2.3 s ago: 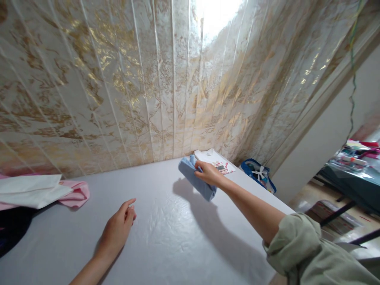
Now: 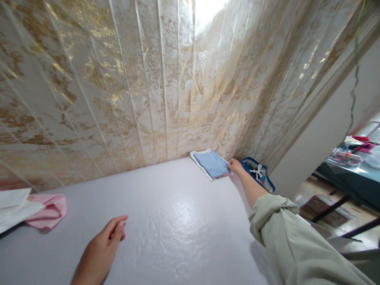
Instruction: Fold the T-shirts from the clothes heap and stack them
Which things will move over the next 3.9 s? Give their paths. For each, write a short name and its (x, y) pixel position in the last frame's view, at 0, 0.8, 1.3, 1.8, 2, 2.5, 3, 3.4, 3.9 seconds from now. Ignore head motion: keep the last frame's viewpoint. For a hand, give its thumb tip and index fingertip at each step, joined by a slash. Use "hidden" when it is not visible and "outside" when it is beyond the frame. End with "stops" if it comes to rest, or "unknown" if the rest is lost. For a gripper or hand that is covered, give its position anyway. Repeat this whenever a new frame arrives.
left hand: (124, 224)/(126, 220) (125, 224)/(128, 223) (124, 225)/(130, 227) (121, 230)/(129, 229) (121, 232)/(129, 231) outside unknown
right hand: (229, 167)/(228, 166) (213, 164)/(217, 162) (204, 165)/(206, 160) (161, 199)/(158, 192) (148, 223)/(143, 212) (151, 220)/(145, 212) (152, 220)/(147, 213) (148, 222)/(142, 219) unknown

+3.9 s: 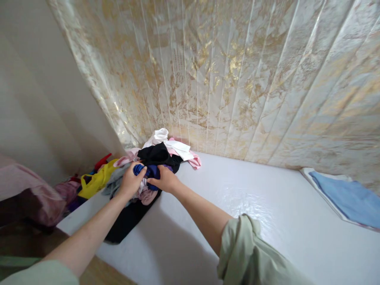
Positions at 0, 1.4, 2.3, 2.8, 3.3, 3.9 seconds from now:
navy and magenta sports T-shirt: (151, 174) hidden (265, 224) (266, 229) (246, 236) (248, 229)
left hand: (145, 167)/(144, 166) (160, 170)/(159, 161) outside (213, 191)/(213, 191) unknown

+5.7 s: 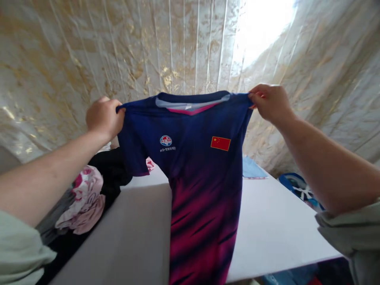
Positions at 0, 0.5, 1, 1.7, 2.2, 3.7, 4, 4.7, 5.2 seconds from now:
navy and magenta sports T-shirt: (199, 178) (190, 183) (181, 187) (180, 209) (182, 215) (183, 221) (182, 216) (184, 208) (183, 202)

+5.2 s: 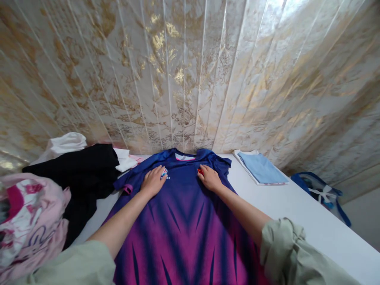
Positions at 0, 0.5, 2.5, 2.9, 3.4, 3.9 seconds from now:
navy and magenta sports T-shirt: (183, 218) (185, 230) (181, 244) (177, 245) (178, 249) (202, 257)
left hand: (166, 170)/(166, 164) (166, 193)/(164, 182) (168, 266)/(183, 266) unknown
right hand: (200, 170)/(201, 162) (204, 196)/(204, 183) (207, 197)/(200, 194) (237, 213)/(229, 211) (221, 281)/(201, 258) unknown

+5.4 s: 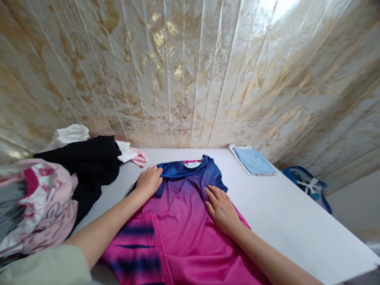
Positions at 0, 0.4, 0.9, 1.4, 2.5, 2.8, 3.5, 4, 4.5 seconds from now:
navy and magenta sports T-shirt: (184, 226) (177, 218) (181, 219) (178, 219) (187, 214) (183, 209) (171, 209) (175, 202) (180, 204)
left hand: (162, 176)/(162, 174) (157, 150)/(158, 146) (166, 182)/(167, 179) (167, 183)/(170, 176) (170, 185)/(172, 178) (169, 184)/(173, 178) (128, 178)/(125, 182) (149, 155)/(150, 157) (165, 179)/(163, 170)
right hand: (205, 201)/(203, 188) (207, 201)/(205, 188) (217, 177)/(216, 179) (186, 201)/(178, 194) (216, 172)/(214, 167) (185, 162)/(185, 158) (187, 158)/(189, 153) (187, 159)/(189, 153) (189, 156)/(190, 151)

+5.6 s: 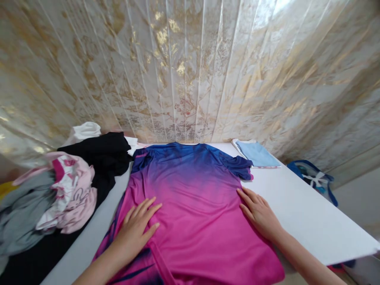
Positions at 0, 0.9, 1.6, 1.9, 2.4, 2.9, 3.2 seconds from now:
navy and magenta sports T-shirt: (193, 211) (201, 227) (189, 221) (186, 219) (184, 213) (191, 205) (190, 205)
left hand: (156, 222)/(162, 207) (137, 265)/(127, 284) (107, 237)/(108, 233) (138, 180)/(134, 181) (138, 172)/(132, 166) (168, 193)/(168, 180) (169, 192)/(169, 180)
right hand: (241, 204)/(237, 190) (261, 210)/(259, 201) (198, 197)/(195, 185) unknown

